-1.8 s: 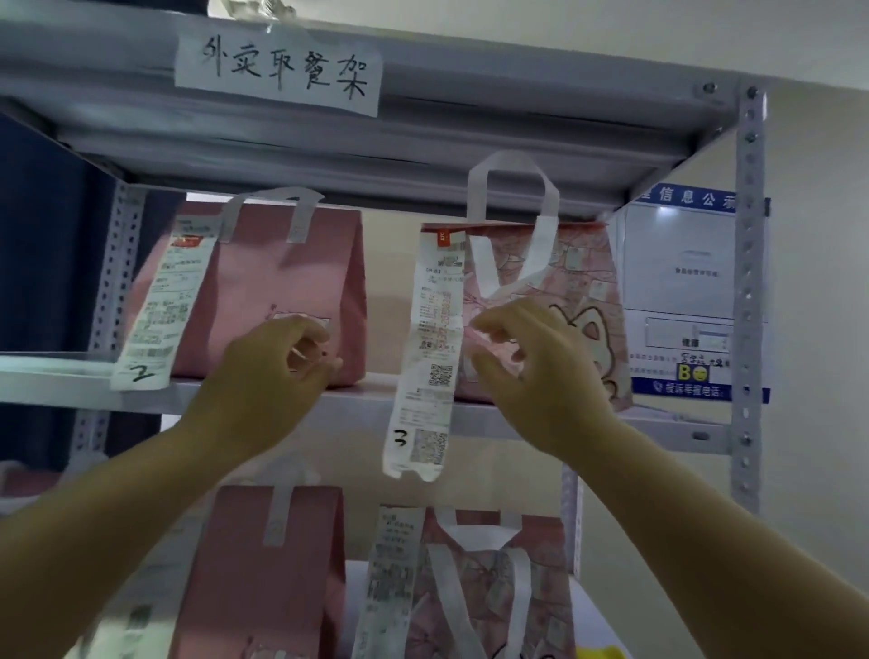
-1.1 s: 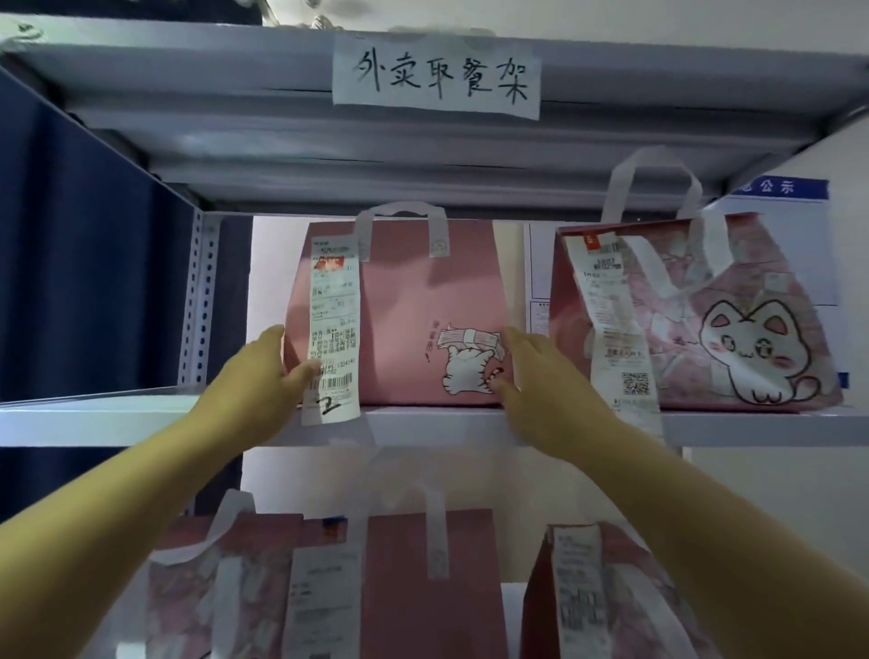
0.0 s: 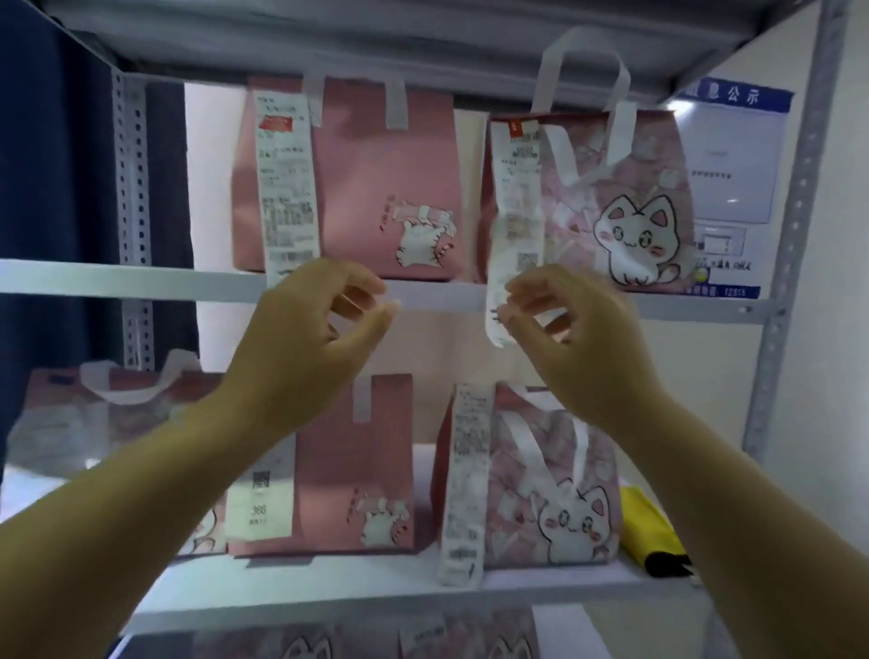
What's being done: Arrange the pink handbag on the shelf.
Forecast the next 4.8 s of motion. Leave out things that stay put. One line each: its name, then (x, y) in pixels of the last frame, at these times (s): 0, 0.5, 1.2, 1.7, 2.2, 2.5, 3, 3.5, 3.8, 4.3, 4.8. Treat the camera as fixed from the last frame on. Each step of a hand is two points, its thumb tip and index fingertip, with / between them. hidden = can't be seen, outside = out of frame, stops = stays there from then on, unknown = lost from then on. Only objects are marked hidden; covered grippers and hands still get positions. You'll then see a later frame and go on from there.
pink cat-pattern bag with receipt marked 1: (532, 478) (532, 478) (526, 469) (544, 485) (489, 556) (316, 571) outside outside outside (65, 145) (68, 154)
left hand: (396, 298)/(385, 291) (491, 493)/(483, 481) (460, 510)/(460, 496) (470, 551)/(469, 533) outside outside unknown
right hand: (505, 305)/(506, 291) (634, 477)/(633, 472) (606, 508)/(605, 505) (652, 543)/(652, 535) outside/(650, 644) outside (78, 440)/(164, 357) (88, 188)/(102, 118) (116, 195)/(141, 130) (146, 213)/(180, 163) (155, 224)/(182, 182)

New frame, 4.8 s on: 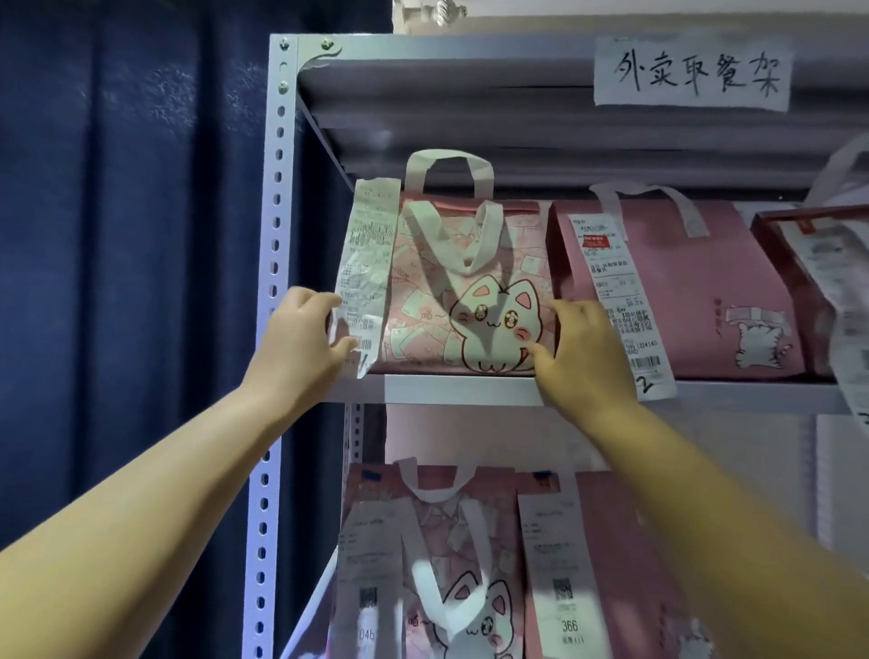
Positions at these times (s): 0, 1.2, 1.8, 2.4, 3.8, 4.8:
pink cat-pattern bag with receipt marked 1: (451, 285) (459, 352) stops
pink cat-pattern bag with receipt 046: (428, 573) (428, 573) (428, 573) (428, 573) (427, 587) (462, 605)
left hand: (352, 336)/(340, 298) outside outside/(360, 629) (345, 591)/(325, 553) (338, 648)/(347, 605) outside
right hand: (529, 341)/(545, 303) outside outside (481, 623)/(483, 619) outside/(545, 611) outside/(593, 626)

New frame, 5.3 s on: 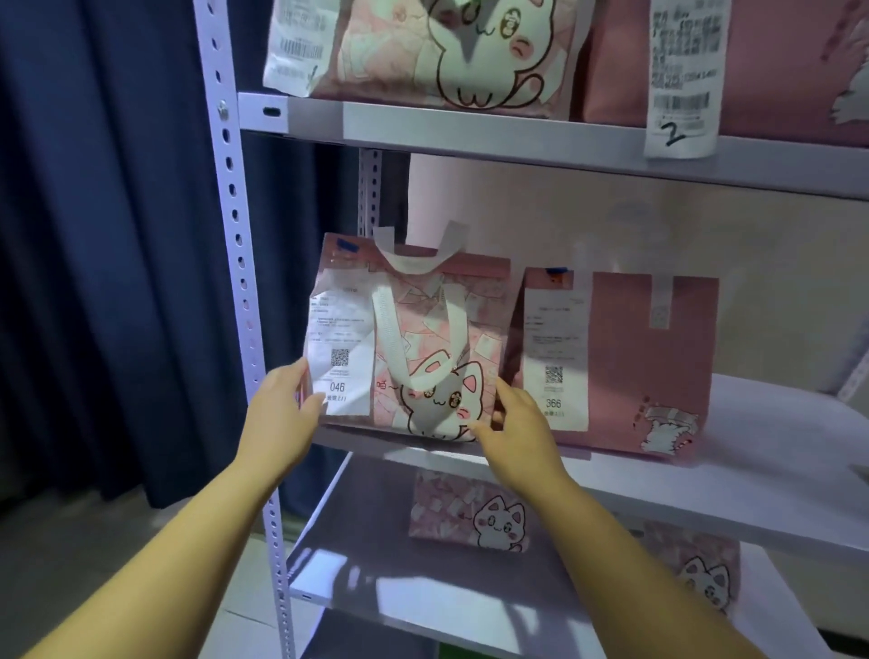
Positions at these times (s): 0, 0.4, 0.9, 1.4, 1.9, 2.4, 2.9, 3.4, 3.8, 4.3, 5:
pink cat-pattern bag with receipt 046: (410, 340) (409, 330) (398, 326) stops
plain pink bag with receipt 366: (618, 363) (618, 363) (618, 363) (605, 359) (599, 359) (670, 406) (689, 562) (459, 644) (388, 594) (375, 543) (366, 540)
left hand: (318, 395)/(326, 368) (317, 381)/(324, 367) (380, 360)/(381, 343) (541, 400)/(533, 356) (547, 409)/(535, 373) (575, 459)/(581, 426) (538, 655)/(535, 633) outside outside/(289, 643) (307, 612)/(301, 581) (303, 613)/(303, 561)
right hand: (467, 416)/(473, 373) (452, 410)/(456, 370) (514, 398)/(511, 388) (689, 421)/(703, 397) (699, 439)/(693, 413) (784, 509)/(819, 495) outside outside outside/(469, 649) (429, 600)/(439, 577) (407, 601)/(418, 564)

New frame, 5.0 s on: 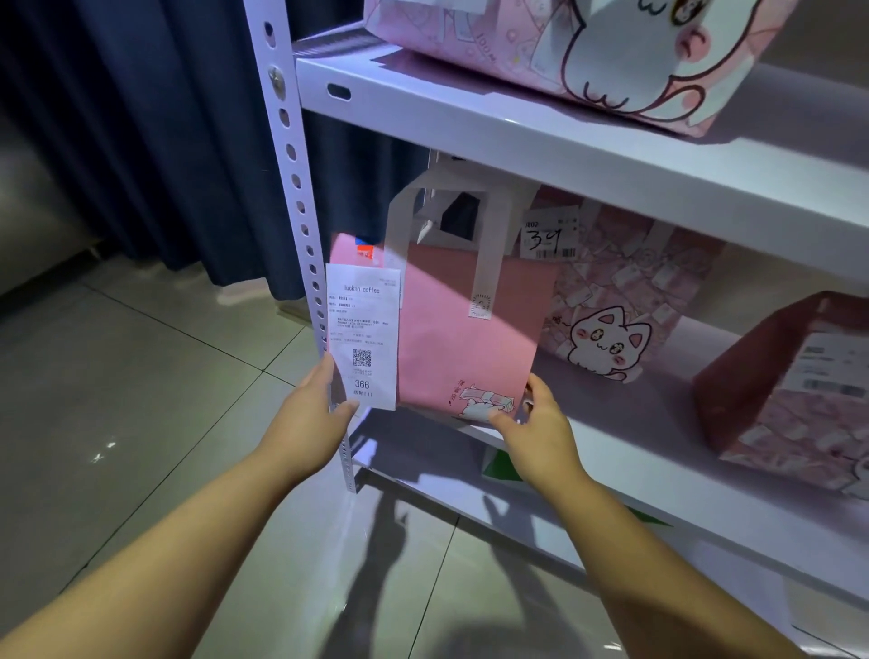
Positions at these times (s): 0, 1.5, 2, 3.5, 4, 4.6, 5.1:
pink cat-pattern bag with label marked 34: (618, 288) (618, 288) (608, 290) (680, 355) (699, 428) outside hidden
left hand: (354, 395)/(355, 335) (545, 391)/(549, 371) (586, 376)/(580, 356) (579, 382)/(564, 376) (562, 423)/(575, 409) (503, 577)/(524, 565) (716, 423)/(802, 361)
right hand: (490, 408)/(507, 369) (646, 394)/(648, 379) (646, 347)/(646, 352) (744, 436)/(734, 418) (792, 513)/(774, 485) outside outside

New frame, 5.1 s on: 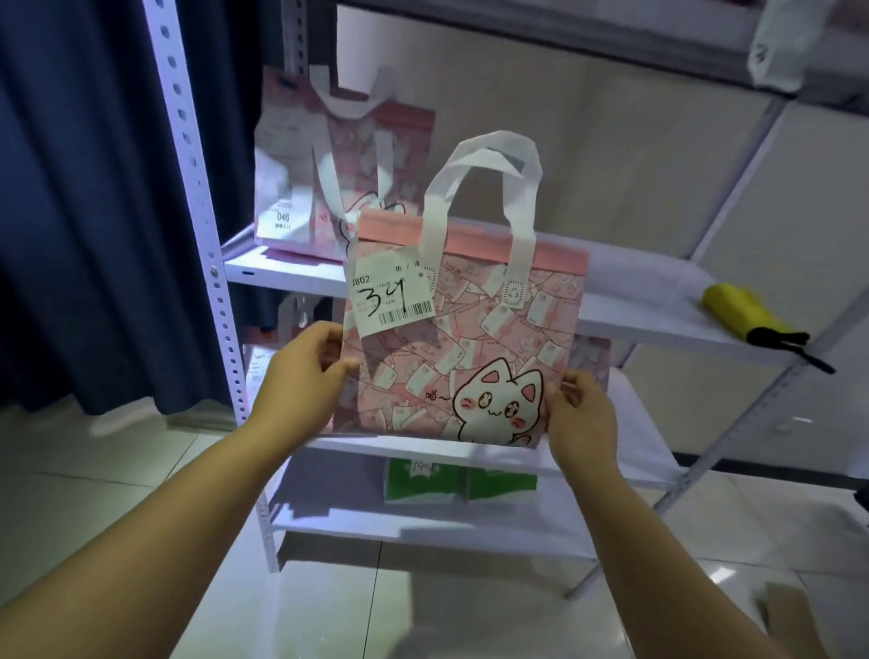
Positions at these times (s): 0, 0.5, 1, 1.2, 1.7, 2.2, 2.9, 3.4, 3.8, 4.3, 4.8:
pink cat-pattern bag with receipt 046: (342, 166) (342, 166) (342, 166) (342, 166) (342, 166) (342, 166) (371, 224) (346, 224) (354, 227) (574, 267) (696, 264)
pink cat-pattern bag with label marked 34: (464, 333) (546, 230) (555, 229) (545, 221) (536, 209) stops
left hand: (356, 354)/(359, 339) (448, 248)/(453, 231) (477, 241)/(474, 215) (466, 240)/(458, 219) (456, 239)/(444, 217) (331, 219)/(320, 194) (278, 224)/(282, 196) (254, 217)/(242, 195) (295, 281)/(275, 260) (555, 328)/(573, 309) (655, 291)/(672, 270)
right hand: (554, 382)/(547, 373) (634, 274)/(627, 265) (635, 259)/(627, 254) (622, 250)/(618, 246) (607, 229)/(622, 217) (465, 200)/(465, 186) (399, 231)/(417, 204) (425, 226)/(432, 194) (507, 268)/(520, 227) (769, 330)/(780, 298) (845, 313)/(853, 290)

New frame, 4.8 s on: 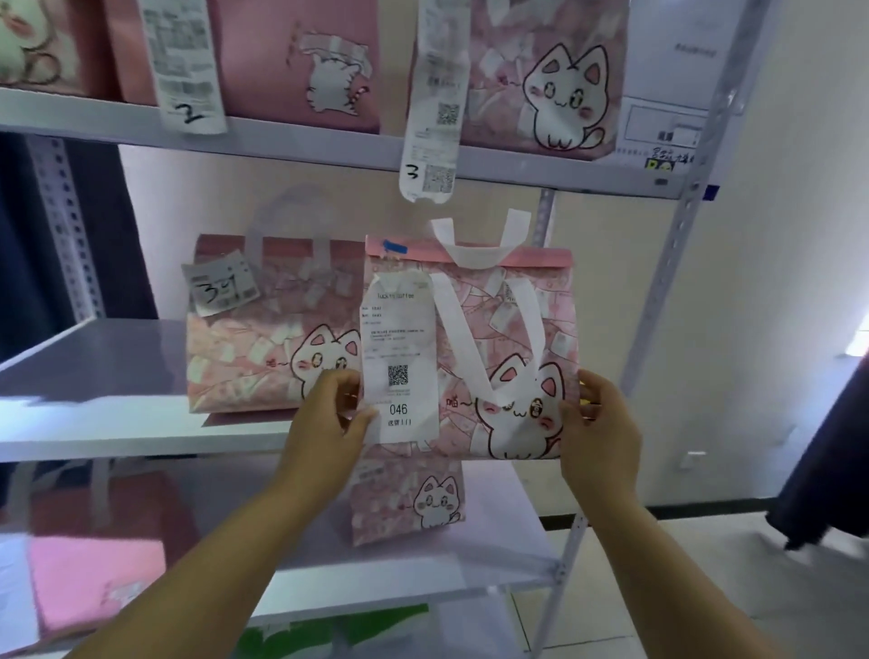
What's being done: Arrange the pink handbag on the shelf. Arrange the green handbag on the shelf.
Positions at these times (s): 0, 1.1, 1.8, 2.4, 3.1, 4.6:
pink cat-pattern bag with receipt 046: (471, 351) (467, 337) (492, 347) stops
pink cat-pattern bag with label marked 34: (276, 326) (276, 326) (276, 326) (278, 320) (274, 325) (279, 407)
left hand: (374, 405)/(370, 385) (391, 370)/(381, 349) (273, 394)/(263, 372) (204, 366)/(200, 364) (187, 379)/(179, 369) outside
right hand: (569, 396)/(573, 371) (537, 362)/(540, 353) (418, 371)/(420, 351) (326, 380)/(367, 338) (329, 389)/(356, 366) outside

